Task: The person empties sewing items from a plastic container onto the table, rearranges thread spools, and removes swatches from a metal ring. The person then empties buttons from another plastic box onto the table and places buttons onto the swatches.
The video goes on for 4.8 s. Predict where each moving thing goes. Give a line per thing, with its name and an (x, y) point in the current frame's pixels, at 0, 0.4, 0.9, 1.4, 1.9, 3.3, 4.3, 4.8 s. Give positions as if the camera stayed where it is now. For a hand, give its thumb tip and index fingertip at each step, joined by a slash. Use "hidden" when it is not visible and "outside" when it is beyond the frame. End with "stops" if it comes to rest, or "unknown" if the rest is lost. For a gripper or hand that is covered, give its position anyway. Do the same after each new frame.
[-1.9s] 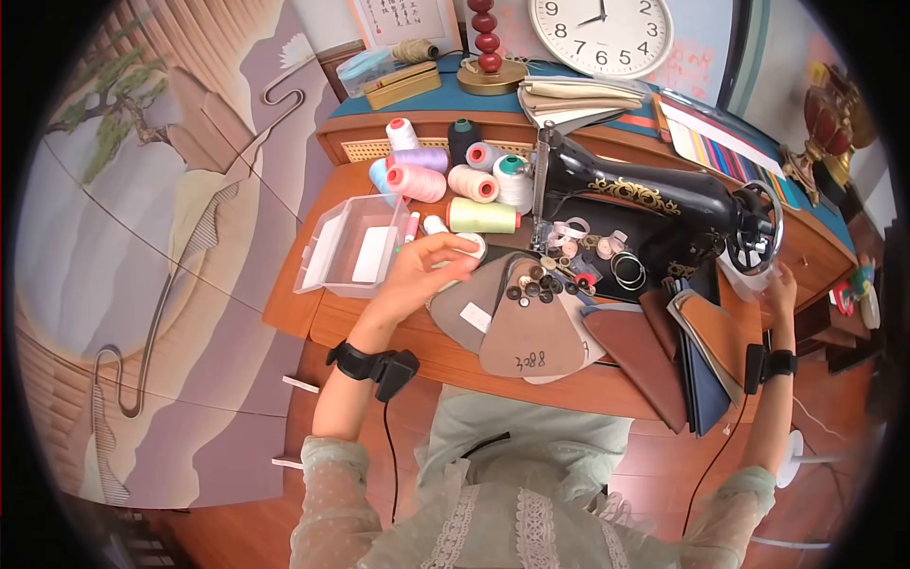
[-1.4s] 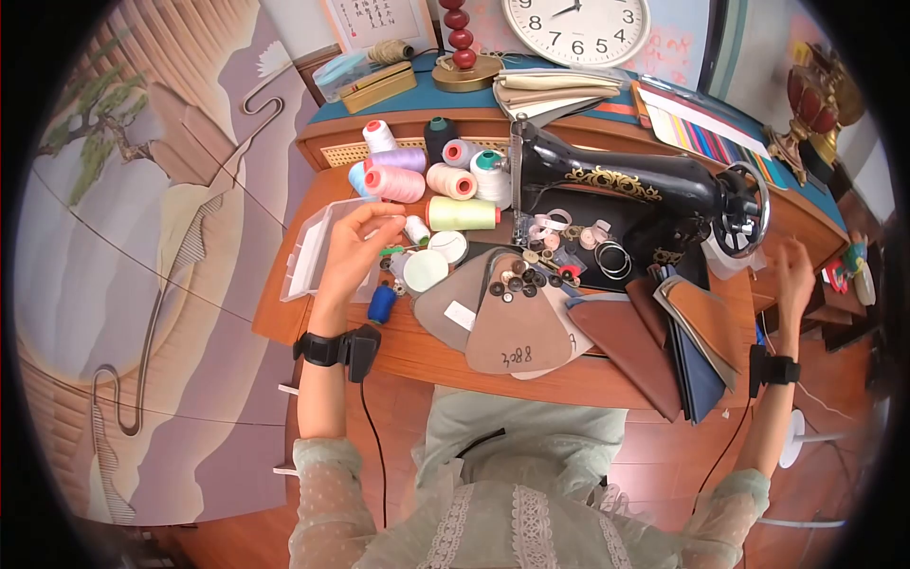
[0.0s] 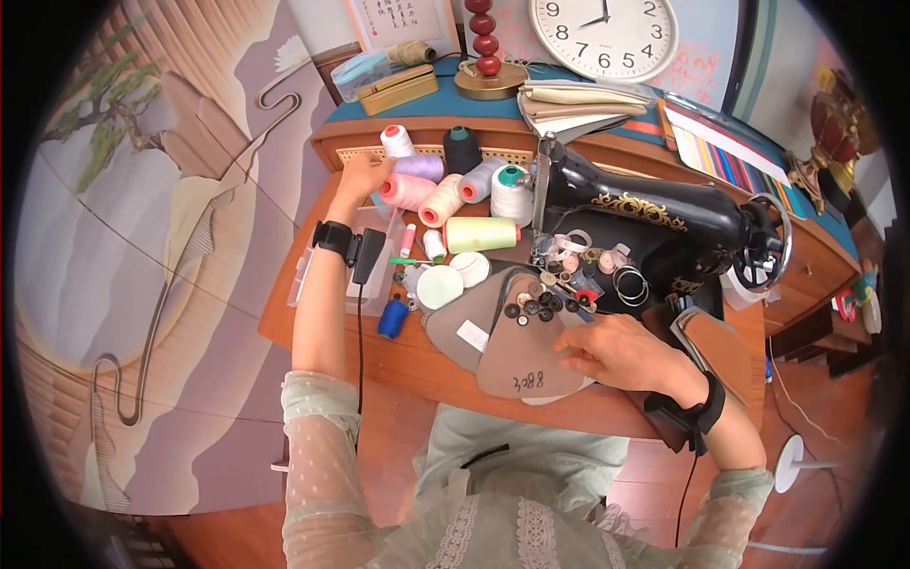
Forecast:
pile of buttons: (536, 306) (536, 306) (536, 306) (536, 306) (536, 306) (536, 306) (562, 302) (566, 298)
left hand: (393, 159)/(380, 162) (398, 167)/(387, 165) (465, 157)/(471, 116) (460, 171)/(453, 150) (510, 206)/(514, 171) (513, 211)/(495, 178) (535, 305)/(540, 276) (537, 304)/(536, 274)
right hand: (572, 363)/(565, 350) (574, 366)/(565, 354) (574, 366)/(564, 351) (583, 366)/(573, 351) (584, 374)/(573, 359) (588, 371)/(579, 355) (613, 323)/(608, 307) (592, 332)/(584, 314)

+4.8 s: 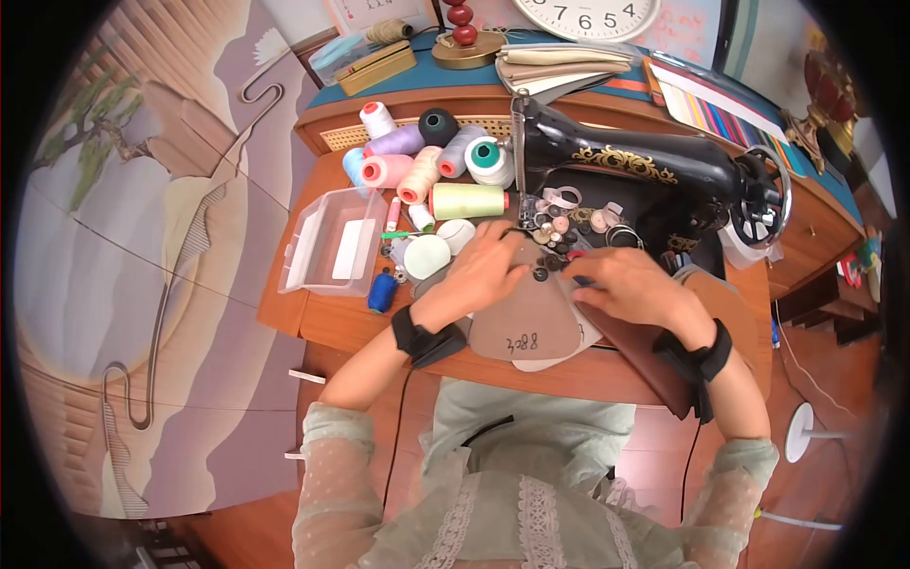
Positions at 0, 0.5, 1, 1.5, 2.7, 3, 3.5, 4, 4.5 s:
pile of buttons: (550, 257) (568, 241) stops
pale pink ribbon roll: (606, 219) (599, 221) (566, 215) (542, 229) (575, 212) (590, 208) (586, 207) (601, 195) (601, 195)
left hand: (525, 267)/(523, 237) (508, 283)/(505, 252) (541, 232)/(537, 223) (519, 222)/(526, 215) (570, 216)/(568, 205) (579, 208)/(581, 200) (528, 228)/(529, 225) (533, 233)/(529, 233) (557, 219)/(558, 221)
right hand: (583, 293)/(574, 275) (605, 225)/(600, 220) (575, 225)/(573, 209) (578, 234)/(570, 221) (590, 206)/(592, 205) (597, 195)/(603, 198) (585, 210)/(590, 198) (562, 228)/(573, 216) (563, 241)/(559, 216)

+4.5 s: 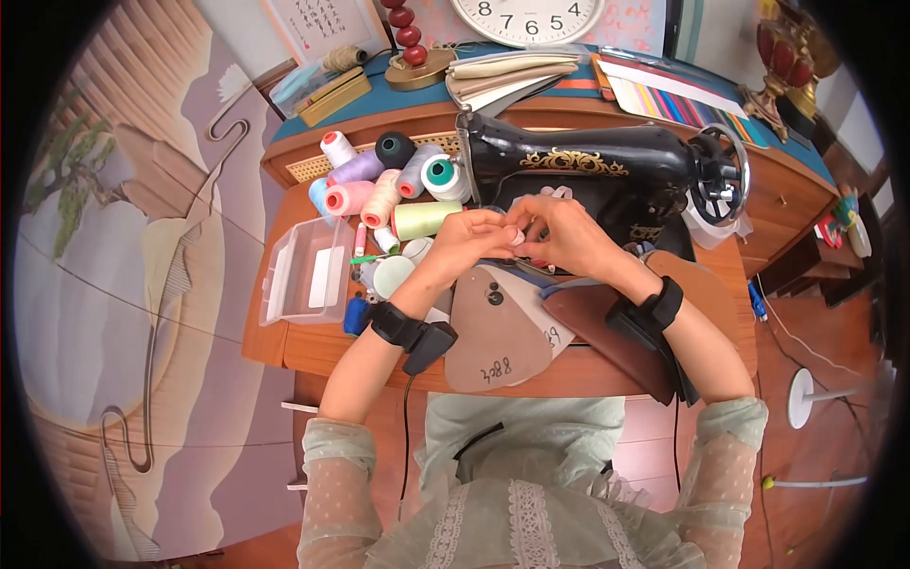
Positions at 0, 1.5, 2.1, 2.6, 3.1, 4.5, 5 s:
pale pink ribbon roll: (518, 236) (518, 222) (533, 211) stops
left hand: (512, 226)/(515, 228) (494, 227)/(495, 211) (504, 283)/(500, 258) (511, 251)/(508, 234) (392, 290)/(386, 268) (463, 254)/(454, 255) (477, 283)/(472, 277)
right hand: (520, 246)/(513, 223) (516, 233)/(513, 216) (553, 244)/(544, 222) (568, 269)/(563, 251) (569, 281)/(563, 260) (590, 298)/(581, 280) (593, 267)/(586, 248)

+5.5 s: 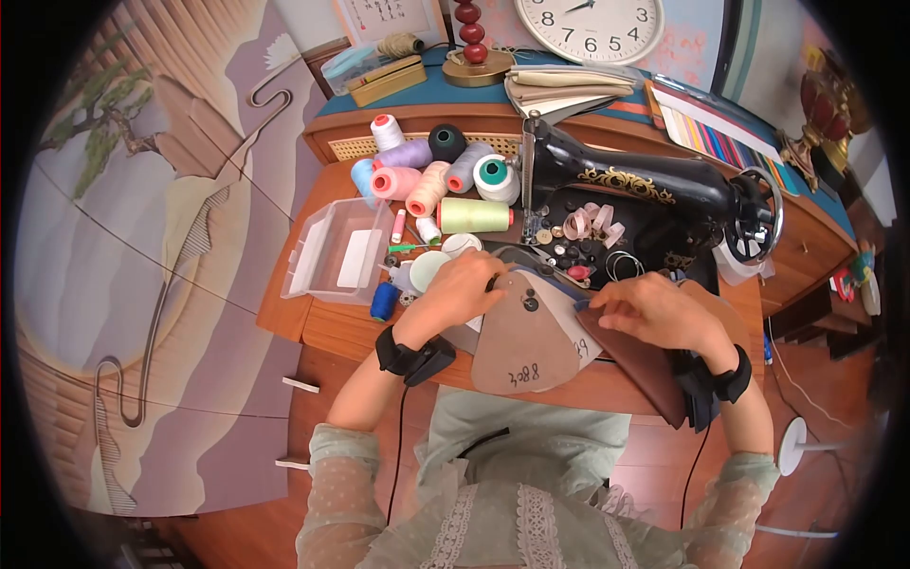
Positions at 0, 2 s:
left hand: (501, 286)/(501, 268) (468, 256)/(459, 267)
right hand: (607, 326)/(601, 309) (613, 511)/(609, 509)

